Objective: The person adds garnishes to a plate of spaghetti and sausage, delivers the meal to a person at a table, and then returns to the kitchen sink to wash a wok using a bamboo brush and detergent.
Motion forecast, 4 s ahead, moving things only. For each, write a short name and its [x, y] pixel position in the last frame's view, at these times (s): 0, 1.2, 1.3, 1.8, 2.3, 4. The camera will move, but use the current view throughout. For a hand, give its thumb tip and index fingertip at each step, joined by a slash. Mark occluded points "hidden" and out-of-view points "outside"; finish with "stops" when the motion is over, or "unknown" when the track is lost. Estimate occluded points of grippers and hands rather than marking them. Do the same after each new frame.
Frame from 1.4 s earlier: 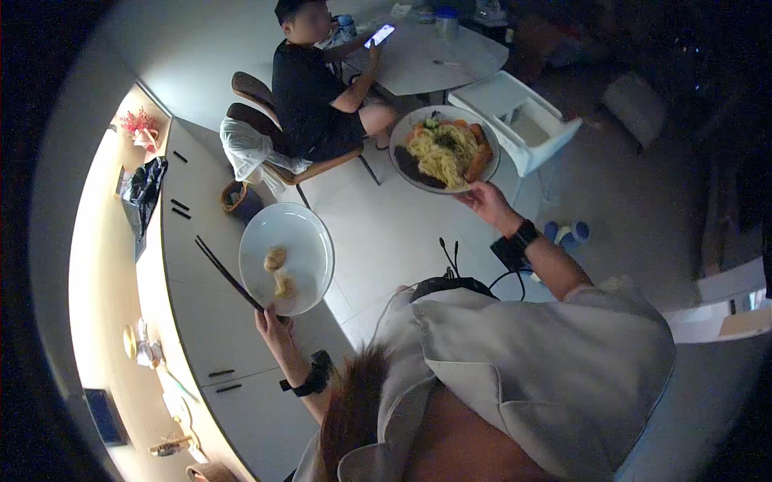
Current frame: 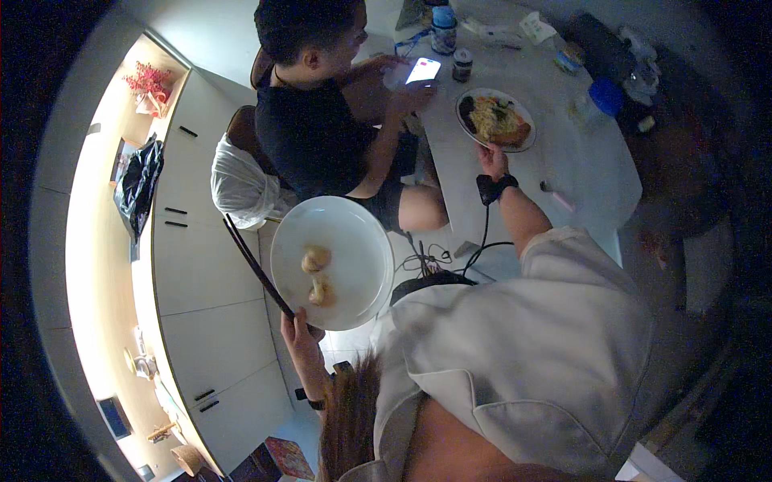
white plate with dumplings: [332, 263] [466, 223] [478, 222] [513, 210] [520, 209] hidden
pair of black chopsticks: [261, 270] [437, 193] [452, 192] [493, 182] [518, 196] hidden
pink-handled spoon: [556, 195] [556, 213] [562, 210] [572, 213] [572, 213] hidden
left hand: [298, 307]/[298, 298] [426, 229]/[428, 225] [442, 227]/[444, 222] [483, 215]/[479, 203] [509, 216]/[499, 186] unknown
right hand: [484, 149]/[481, 139] [551, 211]/[550, 215] [555, 216]/[552, 220] [531, 238]/[539, 227] [539, 236]/[549, 227] unknown

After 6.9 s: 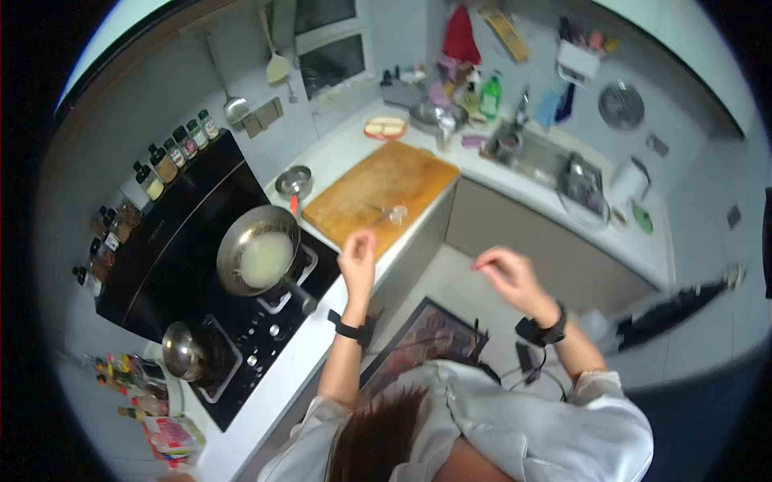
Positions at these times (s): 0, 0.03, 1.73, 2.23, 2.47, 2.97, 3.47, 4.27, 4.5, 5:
white-handled scissors: [388, 216] [388, 216] [514, 170] [518, 162] [517, 161] [516, 161] [517, 157] [520, 159] [523, 158] [575, 129]
left hand: [361, 241]/[360, 237] [373, 240]/[373, 236] [516, 171]/[518, 174] [516, 161]/[518, 165] [516, 160]/[517, 164] [516, 161]/[517, 165] [518, 156]/[516, 161] [513, 169]/[515, 165] [524, 168]/[525, 169] [532, 160]/[538, 166]
right hand: [514, 281]/[506, 278] [486, 264]/[482, 262] [537, 131]/[538, 128] [532, 139]/[533, 136] [532, 143]/[532, 138] [519, 168]/[515, 168] [517, 167]/[517, 167] [527, 168]/[525, 160] [527, 159]/[529, 159] [570, 129]/[576, 126]

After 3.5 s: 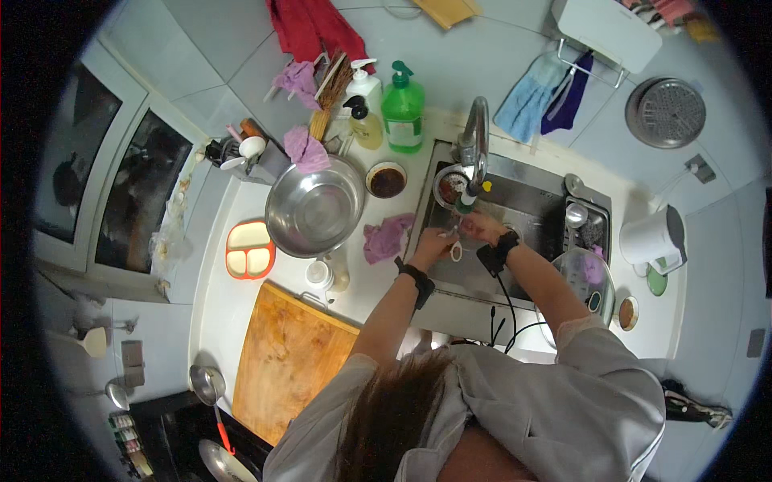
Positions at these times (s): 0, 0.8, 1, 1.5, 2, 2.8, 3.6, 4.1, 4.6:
white-handled scissors: [455, 243] [460, 219] [467, 225] [572, 186] [662, 9] hidden hidden hidden hidden
metal fork: [291, 439] [291, 439] [291, 439] [291, 439] [291, 439] [291, 439] [292, 423] [356, 351] [440, 248]
left hand: [456, 235]/[453, 241] [452, 226]/[454, 216] [470, 230]/[473, 224] [482, 214]/[494, 215] [447, 204]/[451, 201] [393, 278]/[394, 278] [301, 432]/[291, 425] [389, 370]/[397, 361] [440, 252]/[440, 260]
right hand: [458, 224]/[458, 221] [476, 238]/[470, 220] [473, 235]/[476, 223] [561, 185]/[573, 173] unknown

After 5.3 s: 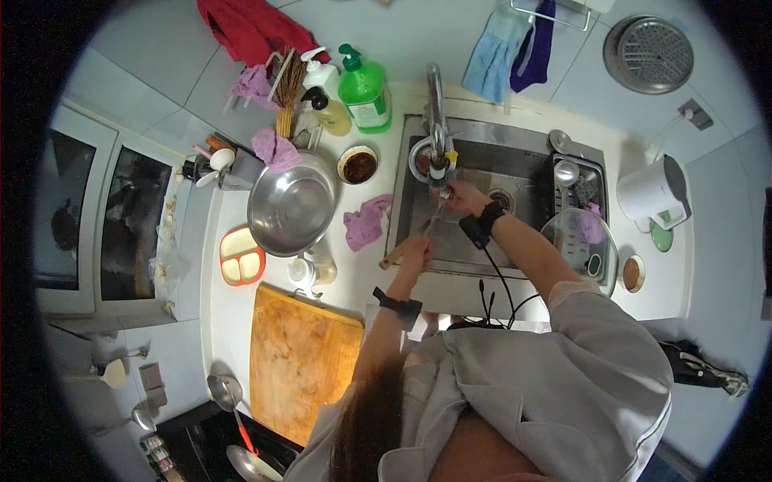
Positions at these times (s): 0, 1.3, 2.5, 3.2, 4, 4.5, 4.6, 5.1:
metal fork: [434, 217] [441, 202] [453, 205] [427, 220] [441, 211] [435, 220] [441, 219] [443, 204]
steel wool scrubber: [586, 188] [586, 194] [521, 169] [437, 204] [451, 198] [447, 203] [453, 201] [513, 188]
left hand: [426, 239]/[428, 250] [418, 217]/[419, 221] [444, 224]/[450, 229] [439, 226]/[445, 234] [441, 219]/[445, 228] [440, 228]/[446, 235] [442, 227]/[446, 233] [434, 220]/[433, 216]
right hand: [441, 187]/[435, 185] [590, 200]/[593, 197] [526, 160]/[527, 158] [442, 194]/[440, 194] [448, 195]/[445, 193] [448, 210]/[442, 200] [449, 214]/[443, 198] [488, 174]/[483, 185]

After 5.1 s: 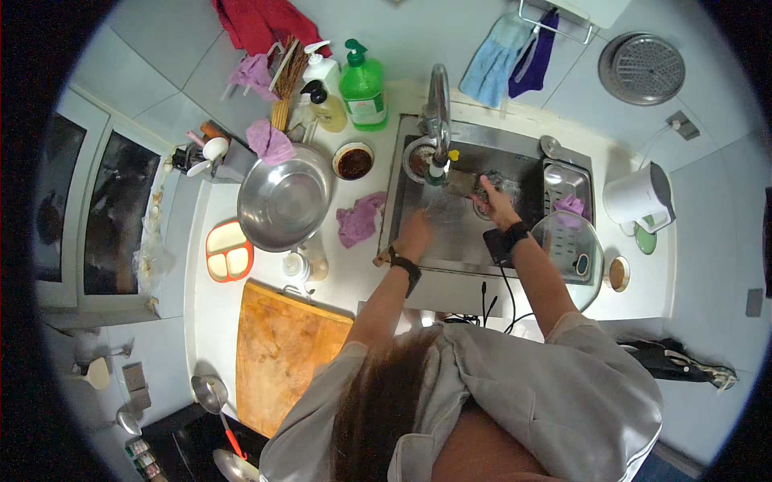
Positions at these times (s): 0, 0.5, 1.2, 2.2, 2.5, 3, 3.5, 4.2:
metal fork: [428, 205] [411, 218] [429, 183] outside hidden hidden hidden hidden
steel wool scrubber: [497, 189] [418, 200] [577, 189] stops
metal wok: [238, 468] [238, 468] [238, 468] [238, 468] [238, 468] [238, 468] [238, 468] [254, 475]
left hand: [418, 222]/[415, 219] [413, 229]/[411, 230] [430, 199]/[428, 202] [421, 231]/[427, 225] [396, 264]/[400, 252] [286, 408]/[281, 400] outside outside
right hand: [471, 176]/[466, 186] [422, 198]/[421, 193] [551, 183]/[540, 185] outside outside [513, 34]/[513, 20] [342, 420]/[331, 410] outside

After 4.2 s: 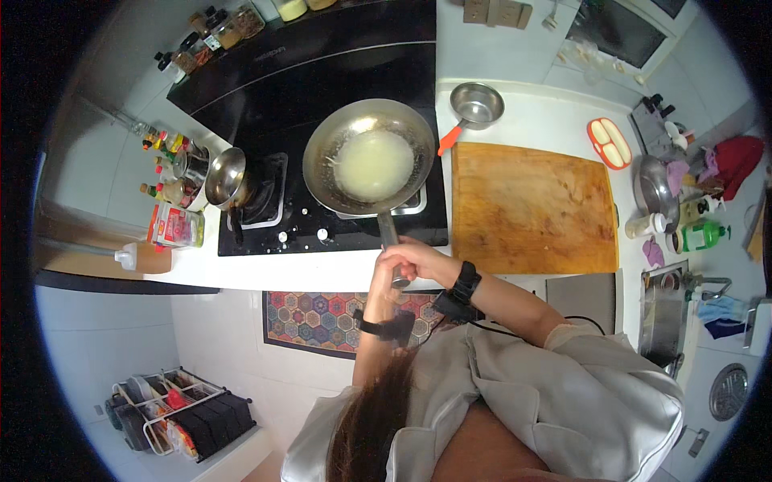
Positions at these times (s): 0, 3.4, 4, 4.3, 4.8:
metal wok: [369, 157] [681, 327] [676, 323] [668, 312] [660, 304]
left hand: [403, 256]/[404, 258] [658, 342]/[661, 340] [658, 346]/[662, 343] [647, 339]/[648, 338] [641, 333]/[639, 334]
right hand: [384, 253]/[390, 255] [668, 336]/[664, 335] [657, 341]/[654, 338] [652, 331]/[648, 330] [643, 323]/[634, 320]

